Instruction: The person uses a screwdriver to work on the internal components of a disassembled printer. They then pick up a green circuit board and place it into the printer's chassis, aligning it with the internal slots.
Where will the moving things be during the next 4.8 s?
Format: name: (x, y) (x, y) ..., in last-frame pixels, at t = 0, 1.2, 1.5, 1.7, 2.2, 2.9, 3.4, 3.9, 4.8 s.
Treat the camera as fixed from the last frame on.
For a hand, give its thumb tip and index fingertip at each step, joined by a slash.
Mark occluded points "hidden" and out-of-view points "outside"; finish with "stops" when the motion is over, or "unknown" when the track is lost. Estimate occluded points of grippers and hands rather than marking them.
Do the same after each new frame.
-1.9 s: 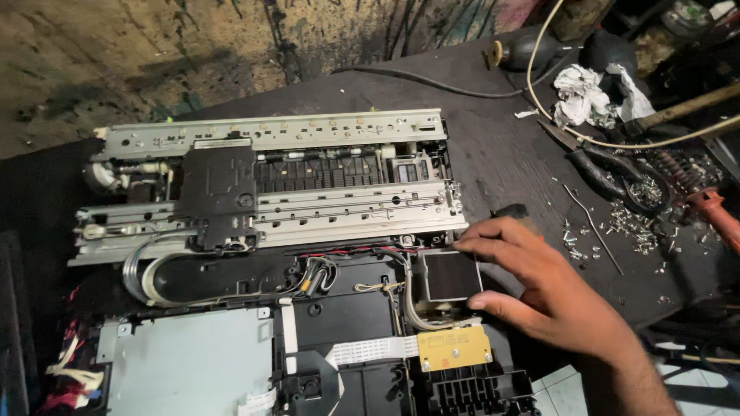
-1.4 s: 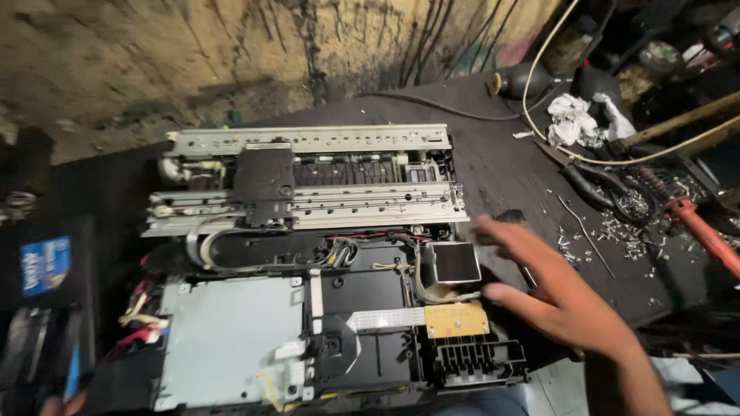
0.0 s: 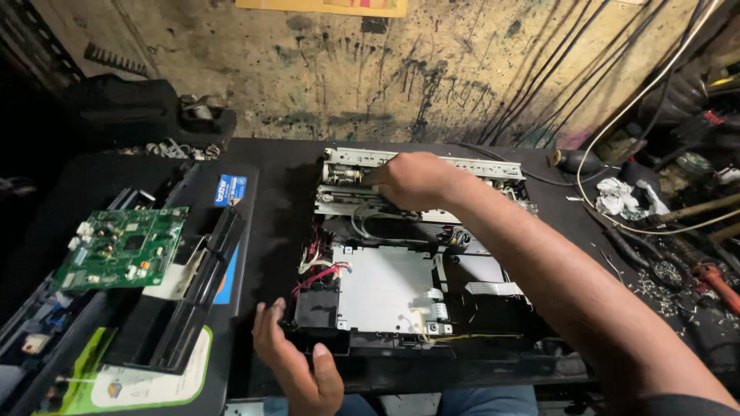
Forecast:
black print head carriage: (399, 199) (513, 199) (502, 203) (470, 198) (343, 193) (405, 195) (522, 205) (520, 197) (520, 197)
right hand: (382, 185)/(364, 183) (505, 182)/(559, 202) (478, 182)/(530, 196) (441, 178)/(490, 184) (312, 169)/(362, 166) (377, 176)/(423, 171) (491, 185)/(533, 182) (552, 331)/(570, 307) (525, 356)/(547, 312)

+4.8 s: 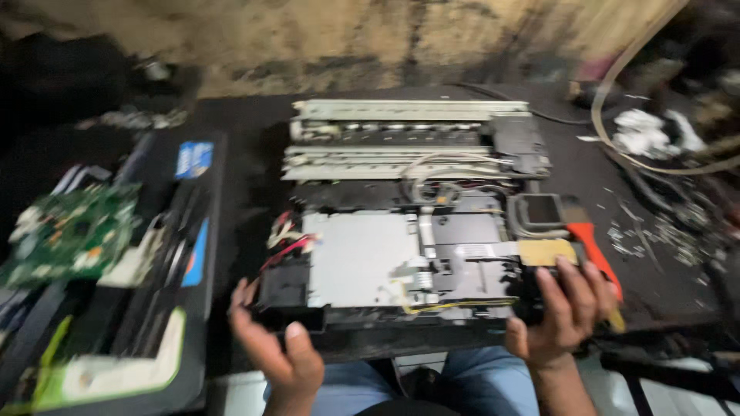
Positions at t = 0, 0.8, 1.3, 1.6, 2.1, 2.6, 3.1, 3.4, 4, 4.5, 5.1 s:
left hand: (293, 329)/(242, 292) (293, 327)/(245, 294) (282, 347)/(214, 309) (96, 381)/(84, 353) (258, 346)/(218, 314) (264, 327)/(238, 291) (265, 327)/(248, 289) (265, 327)/(248, 289) (263, 324)/(252, 288) (214, 357)/(152, 310) (102, 276)/(120, 163)

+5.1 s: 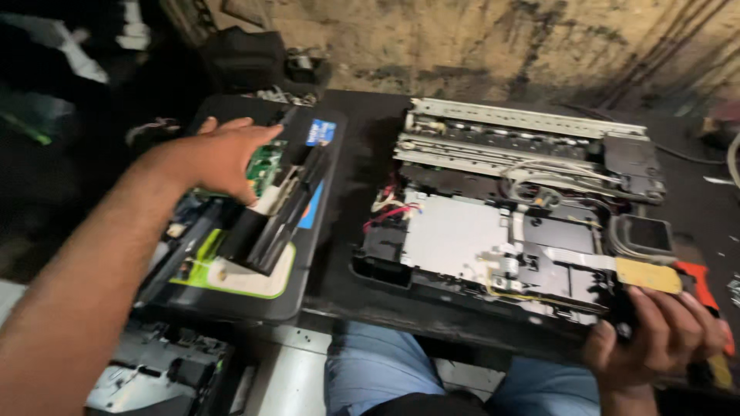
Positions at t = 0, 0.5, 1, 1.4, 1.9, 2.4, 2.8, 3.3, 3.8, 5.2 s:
green circuit board: (245, 171) (242, 165) (238, 163) (251, 143) (379, 160) (423, 184) (464, 228) (503, 233) (474, 239) (462, 240)
left hand: (250, 207)/(280, 127) (255, 200)/(283, 124) (256, 201)/(276, 119) (263, 186)/(284, 99) (387, 218)/(431, 96) (434, 239)/(479, 122) (510, 280)/(511, 191) (580, 258)/(526, 182) (539, 275)/(502, 191) (514, 289)/(492, 228)
right hand: (605, 325)/(633, 293) (609, 325)/(631, 295) (612, 324)/(632, 297) (610, 324)/(632, 295) (474, 319)/(463, 256) (490, 306)/(487, 290) (509, 306)/(507, 297) (501, 317)/(509, 309) (503, 318)/(511, 310) (514, 312)/(521, 306)

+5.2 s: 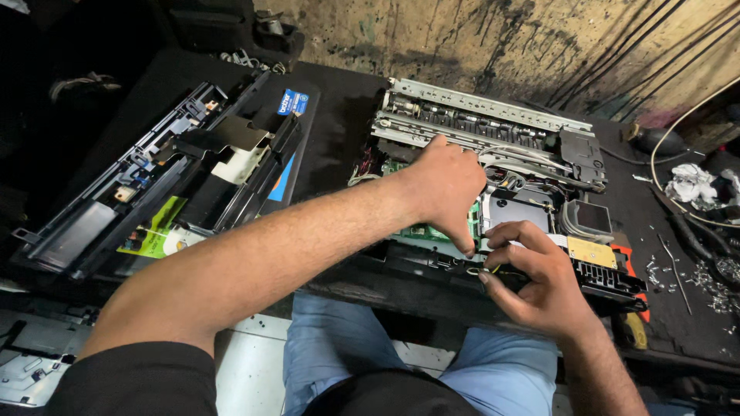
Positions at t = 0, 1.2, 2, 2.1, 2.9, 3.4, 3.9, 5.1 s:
left hand: (478, 254)/(460, 199) (402, 176)/(400, 161) (378, 176)/(391, 166) (379, 178)/(388, 165) (380, 186)/(395, 155) (376, 183)/(394, 163) (379, 183)/(394, 166) (378, 191)/(396, 167)
right hand: (478, 275)/(485, 269) (476, 271)/(481, 265) (477, 269)/(486, 268) (477, 268)/(486, 264) (480, 258)/(480, 239) (484, 252)/(488, 238) (485, 254)/(481, 236) (479, 206)/(480, 184)

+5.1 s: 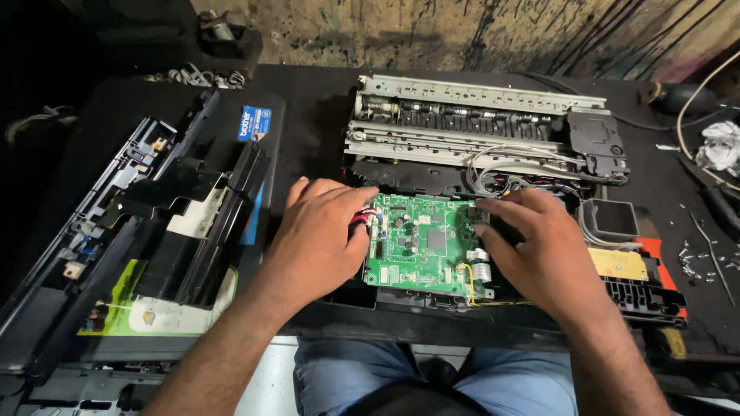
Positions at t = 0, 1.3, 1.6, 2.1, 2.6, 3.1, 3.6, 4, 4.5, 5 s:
left hand: (356, 228)/(375, 194) (368, 275)/(382, 186) (363, 273)/(383, 184) (363, 281)/(381, 183) (376, 281)/(386, 176) (379, 286)/(375, 173) (311, 337)/(309, 320) (320, 240)/(325, 207) (364, 221)/(371, 206) (357, 215)/(363, 211)
right hand: (478, 231)/(476, 202) (481, 220)/(475, 207) (482, 220)/(476, 205) (482, 219)/(474, 204) (482, 216)/(470, 205) (500, 211)/(504, 180) (585, 341)/(602, 335) (549, 338)/(598, 322) (535, 345)/(600, 326) (530, 336)/(566, 309)

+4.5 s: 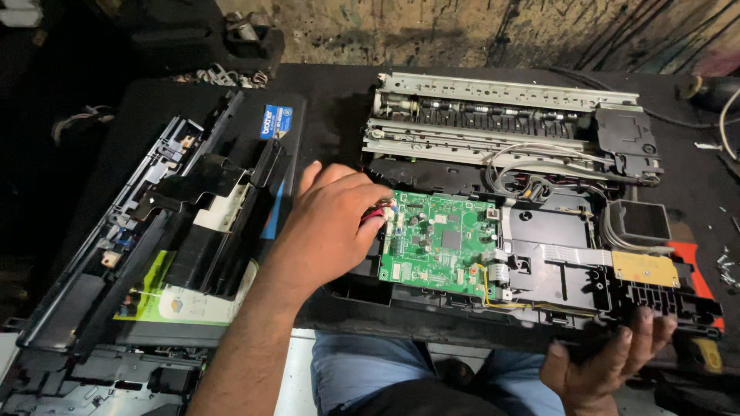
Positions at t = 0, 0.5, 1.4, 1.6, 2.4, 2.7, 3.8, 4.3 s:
left hand: (384, 218)/(391, 203) (377, 212)/(383, 208) (374, 215)/(384, 209) (382, 215)/(388, 209) (340, 293)/(300, 252) (324, 295)/(283, 249) (368, 283)/(324, 247) (371, 290)/(330, 250)
right hand: (558, 348)/(628, 331) (553, 339)/(593, 312) (560, 355)/(588, 315) (558, 349)/(588, 315) (553, 360)/(585, 321) (673, 349)/(736, 301) (622, 331)/(659, 296) (604, 335)/(645, 284)

